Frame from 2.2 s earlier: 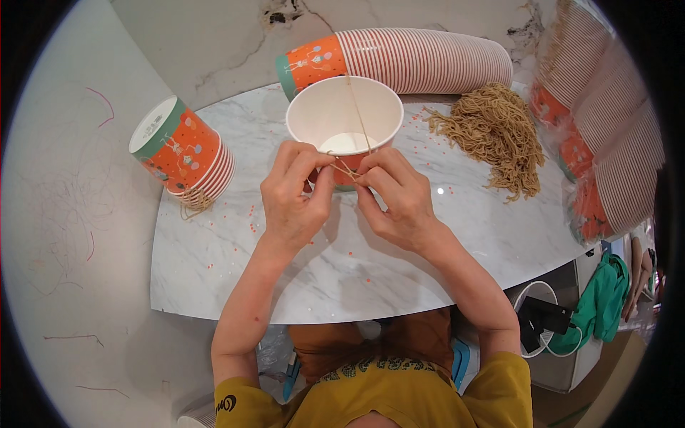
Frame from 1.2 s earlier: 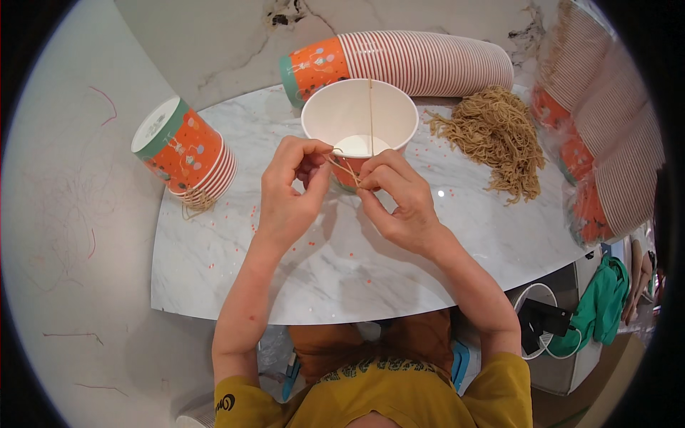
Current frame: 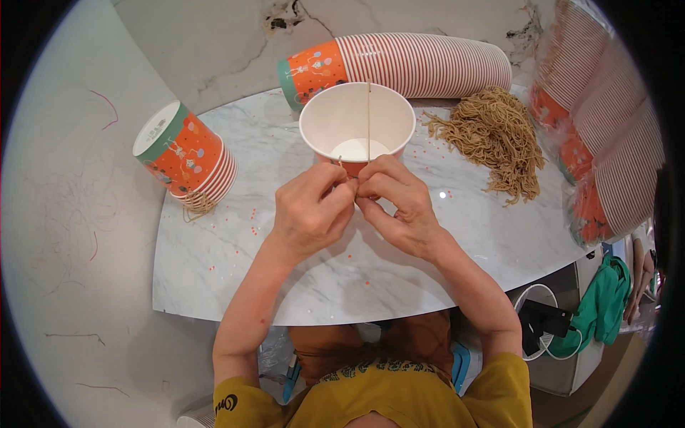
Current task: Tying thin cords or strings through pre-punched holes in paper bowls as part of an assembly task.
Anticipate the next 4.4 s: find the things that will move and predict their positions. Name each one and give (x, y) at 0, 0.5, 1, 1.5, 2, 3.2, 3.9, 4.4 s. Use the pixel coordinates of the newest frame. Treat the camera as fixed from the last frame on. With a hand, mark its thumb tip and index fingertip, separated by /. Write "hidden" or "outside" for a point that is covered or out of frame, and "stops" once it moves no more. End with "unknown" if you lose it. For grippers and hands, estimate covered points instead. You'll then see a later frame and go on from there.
orange paper bucket with green base: (356, 132) (356, 133) (357, 134) (355, 136) (353, 141) (355, 142) (352, 140) (315, 150)
thin tan string: (368, 150) (368, 151) (365, 151) (367, 151) (365, 156) (377, 165) (367, 165) (340, 192)
left hand: (346, 191)/(347, 188) (334, 181)/(344, 170) (333, 181)/(341, 169) (342, 199)/(348, 187) (321, 190)/(327, 177) (335, 189)/(336, 190) (322, 181)/(314, 174) (293, 170)/(290, 171)
right hand: (364, 202)/(367, 199) (363, 203)/(368, 200) (362, 203)/(367, 200) (363, 203)/(366, 195) (372, 205)/(368, 197) (364, 222)/(359, 215) (358, 227)/(356, 217) (359, 212)/(364, 207)

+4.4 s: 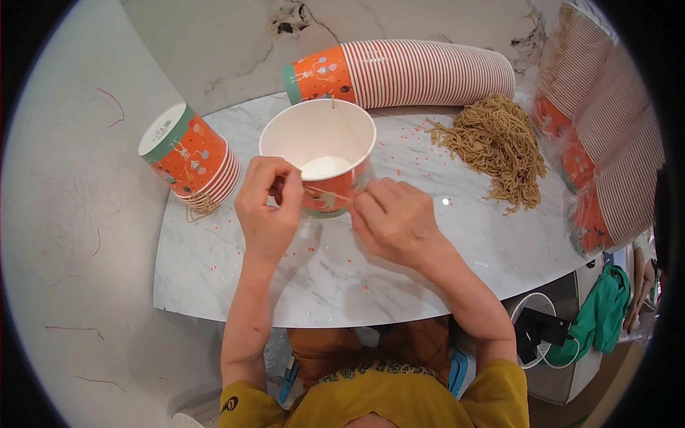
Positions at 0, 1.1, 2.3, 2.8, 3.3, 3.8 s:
orange paper bucket with green base: (319, 155) (315, 158) (311, 157) (317, 172) (320, 172) (338, 177)
thin tan string: (342, 197) (340, 203) (361, 193) (379, 170) (367, 184) (375, 223)
left hand: (297, 174)/(294, 176) (278, 159)/(274, 169) (247, 159)/(252, 154) (259, 163)/(262, 158) (261, 162)/(262, 163) (276, 161)/(282, 158)
right hand: (360, 217)/(365, 213) (362, 202)/(374, 201) (370, 206)/(367, 200) (387, 169)/(392, 153) (379, 169)/(381, 161) (395, 153)/(396, 157)

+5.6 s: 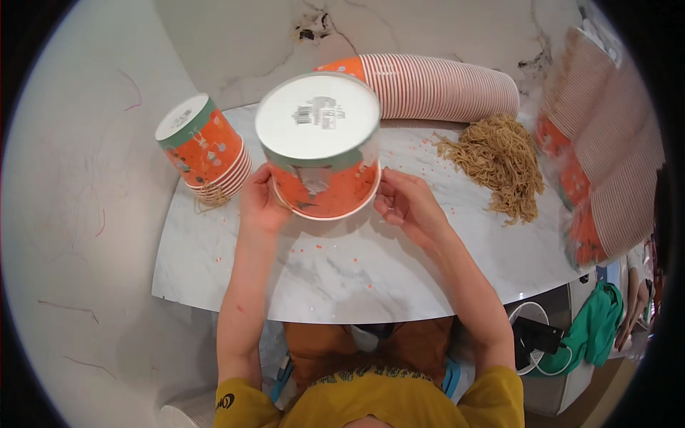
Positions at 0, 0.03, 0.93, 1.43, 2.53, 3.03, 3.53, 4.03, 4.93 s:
orange paper bucket with green base: (320, 148) (322, 147) (348, 116) (346, 115) (321, 146) (356, 113) (369, 114) (379, 105) (363, 114)
thin tan string: (326, 210) (329, 210) (360, 189) (413, 167) (364, 222) (352, 188) (353, 182) (358, 166) (347, 182)
left hand: (270, 165)/(284, 152) (273, 165)/(286, 153) (295, 153)/(307, 144) (307, 166)/(329, 159) (284, 168)/(301, 155) (315, 166)/(327, 167) (340, 175)/(357, 173) (315, 170)/(320, 167) (321, 164)/(341, 175)
right hand: (386, 170)/(373, 180) (386, 171)/(373, 181) (400, 170)/(388, 167) (367, 193)/(357, 186) (398, 168)/(386, 181) (401, 169)/(386, 165) (402, 166)/(387, 160) (409, 163)/(395, 155) (402, 169)/(387, 161)

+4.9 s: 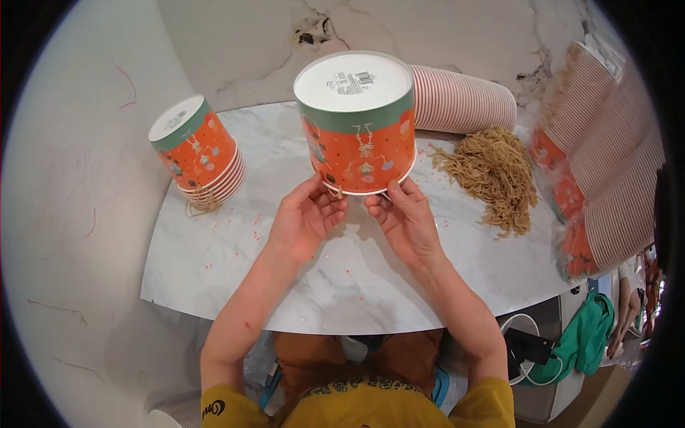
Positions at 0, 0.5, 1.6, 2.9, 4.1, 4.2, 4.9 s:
orange paper bucket with green base: (358, 123) (355, 127) (347, 129) (177, 102) (178, 133) (181, 134) (183, 140)
thin tan string: (339, 193) (340, 193) (353, 217) (201, 170) (196, 184) (198, 185) (207, 190)
left hand: (313, 173)/(333, 184) (313, 177)/(317, 177) (325, 177)/(351, 185) (143, 136)/(128, 110) (152, 149)/(156, 139) (154, 151)/(159, 140) (159, 163)/(166, 157)
right hand: (395, 180)/(380, 172) (396, 177)/(382, 175) (404, 181)/(386, 174) (245, 135)/(251, 101) (216, 158)/(229, 132) (218, 160)/(232, 133) (225, 179)/(234, 141)

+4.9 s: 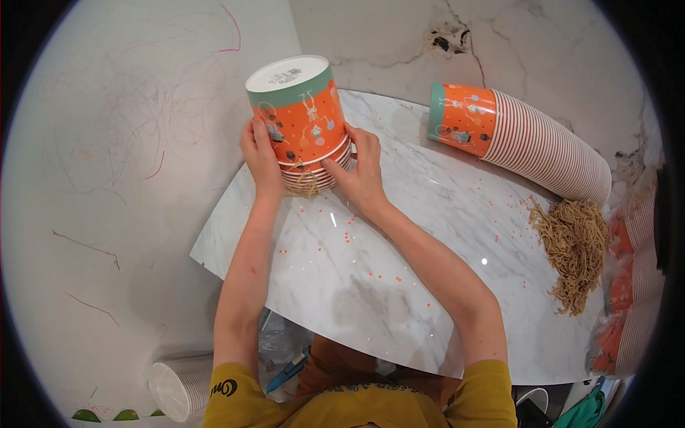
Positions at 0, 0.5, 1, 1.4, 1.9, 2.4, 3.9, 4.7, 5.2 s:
thin tan string: (302, 169) (301, 169) (294, 170) (293, 170) (293, 173) (289, 175) hidden hidden hidden
left hand: (254, 123)/(261, 118) (261, 127)/(263, 122) (255, 130)/(260, 125) (255, 130)/(262, 126) (257, 133)/(263, 127) (248, 136)/(256, 120) (320, 130)/(309, 112) (426, 113)/(418, 110) (421, 112)/(420, 113)
right hand: (326, 164)/(346, 126) (336, 157)/(348, 133) (334, 160)/(341, 142) (335, 159)/(342, 143) (337, 161)/(341, 142) (342, 163)/(340, 142) (460, 204)/(456, 199) (487, 149)/(490, 158) (486, 147)/(489, 158)

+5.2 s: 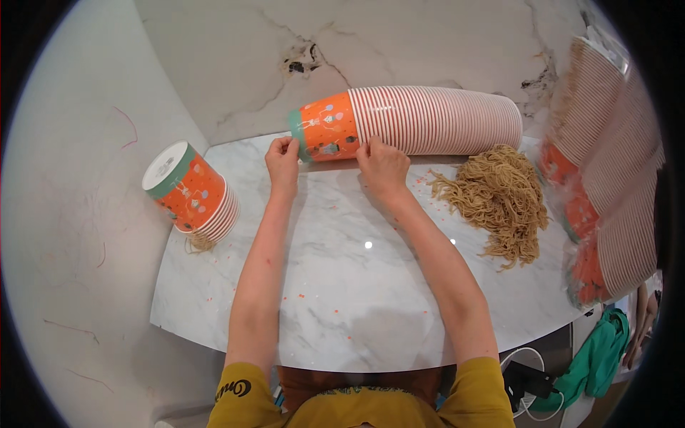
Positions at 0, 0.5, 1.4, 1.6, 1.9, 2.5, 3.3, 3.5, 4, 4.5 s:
orange paper bucket with green base: (324, 128) (325, 129) (264, 141) (260, 151) (286, 165) (305, 182) (317, 191) stops
left hand: (295, 139)/(296, 139) (293, 139)/(295, 139) (220, 151)/(222, 151) (203, 175)/(208, 172) (220, 186)/(228, 177) (251, 194)/(247, 186) (313, 222)/(315, 203) (314, 231)/(317, 212) (328, 242)/(336, 232) (342, 247)/(345, 241)
right hand: (364, 145)/(372, 153) (366, 145)/(375, 152) (361, 157)/(369, 165) (351, 170)/(360, 177) (347, 185)/(345, 165) (346, 203)/(342, 191) (464, 191)/(462, 183) (462, 201)/(457, 192) (457, 200)/(458, 196) (412, 212)/(412, 208)

